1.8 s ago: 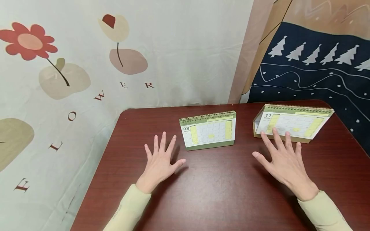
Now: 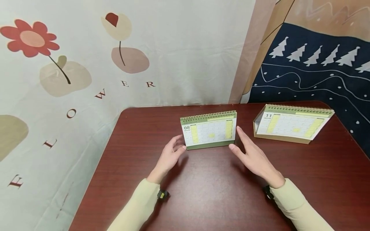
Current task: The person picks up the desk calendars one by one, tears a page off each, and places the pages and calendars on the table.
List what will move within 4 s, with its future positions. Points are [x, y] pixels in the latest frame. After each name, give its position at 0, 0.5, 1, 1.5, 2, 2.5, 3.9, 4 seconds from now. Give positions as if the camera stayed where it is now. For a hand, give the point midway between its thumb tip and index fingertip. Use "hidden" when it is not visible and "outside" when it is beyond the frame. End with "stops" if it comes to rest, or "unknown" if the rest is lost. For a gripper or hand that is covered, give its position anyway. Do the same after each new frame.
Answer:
desk calendar with green base: [209, 131] [209, 131] [210, 131] [212, 131] [215, 131] [215, 129] [219, 123] [220, 124]
calendar page marked 08: [209, 129] [209, 129] [210, 129] [212, 129] [215, 128] [215, 126] [219, 119] [220, 120]
left hand: [179, 141] [181, 143] [181, 141] [182, 139] [186, 142] [189, 145] [191, 141] [192, 141]

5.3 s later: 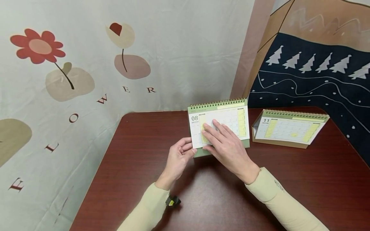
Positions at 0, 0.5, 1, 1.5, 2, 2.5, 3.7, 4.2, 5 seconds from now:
desk calendar with green base: [219, 128] [218, 128] [219, 129] [219, 128] [219, 129] [216, 128] [214, 128] [214, 128] [214, 135]
calendar page marked 08: [219, 124] [218, 124] [220, 123] [220, 123] [220, 122] [218, 120] [215, 119] [218, 119] [229, 118]
left hand: [192, 145] [191, 145] [192, 146] [191, 146] [189, 146] [188, 145] [185, 145] [184, 145] [183, 149]
right hand: [198, 141] [199, 142] [203, 141] [204, 144] [207, 140] [209, 140] [214, 134] [225, 120] [236, 105]

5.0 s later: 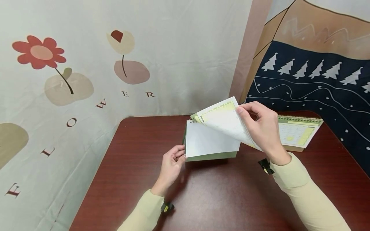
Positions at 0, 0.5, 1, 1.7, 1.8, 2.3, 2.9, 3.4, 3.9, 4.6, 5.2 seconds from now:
desk calendar with green base: [212, 139] [214, 143] [211, 150] [203, 150] [203, 148] [201, 146] [187, 139] [186, 135] [183, 130] stops
calendar page marked 08: [227, 121] [231, 122] [242, 116] [268, 98] [268, 97] [274, 93] [284, 91] [262, 110] [248, 127] [227, 154] [235, 174]
left hand: [181, 153] [182, 157] [181, 162] [173, 163] [172, 163] [169, 161] [159, 156] [159, 153] [158, 148] stops
right hand: [234, 109] [235, 107] [250, 95] [294, 78] [295, 77] [299, 77] [307, 78] [279, 100] [258, 120] [232, 155] [215, 183]

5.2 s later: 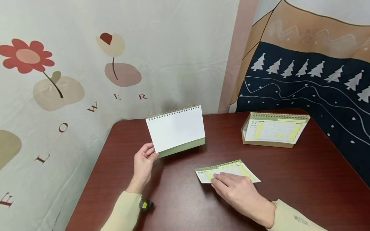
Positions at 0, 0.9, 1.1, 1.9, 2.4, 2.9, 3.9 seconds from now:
desk calendar with green base: [177, 131] [179, 132] [180, 133] [178, 132] [172, 134] [168, 137] [168, 141]
calendar page marked 08: [227, 173] [218, 185] stops
left hand: [153, 149] [154, 148] [154, 148] [153, 147] [147, 148] [146, 149] [130, 149]
right hand: [208, 183] [203, 206] [202, 207] [202, 199] [219, 176] [228, 171] [232, 165]

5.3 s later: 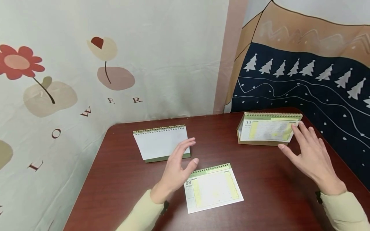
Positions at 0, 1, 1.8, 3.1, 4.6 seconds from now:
desk calendar with brown base: [270, 128] [269, 129] [261, 128] [257, 129] [250, 132]
left hand: [192, 151] [219, 137] [228, 134] [227, 137] [219, 138]
right hand: [283, 135] [295, 118] [285, 118] [278, 119] [273, 120]

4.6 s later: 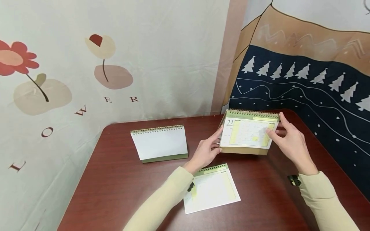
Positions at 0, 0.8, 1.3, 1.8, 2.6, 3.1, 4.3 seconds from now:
desk calendar with brown base: [249, 132] [245, 132] [243, 133] stops
left hand: [218, 138] [216, 147] [213, 147] stops
right hand: [271, 121] [269, 116] [267, 116] [265, 119] [227, 140] [221, 144] [221, 144]

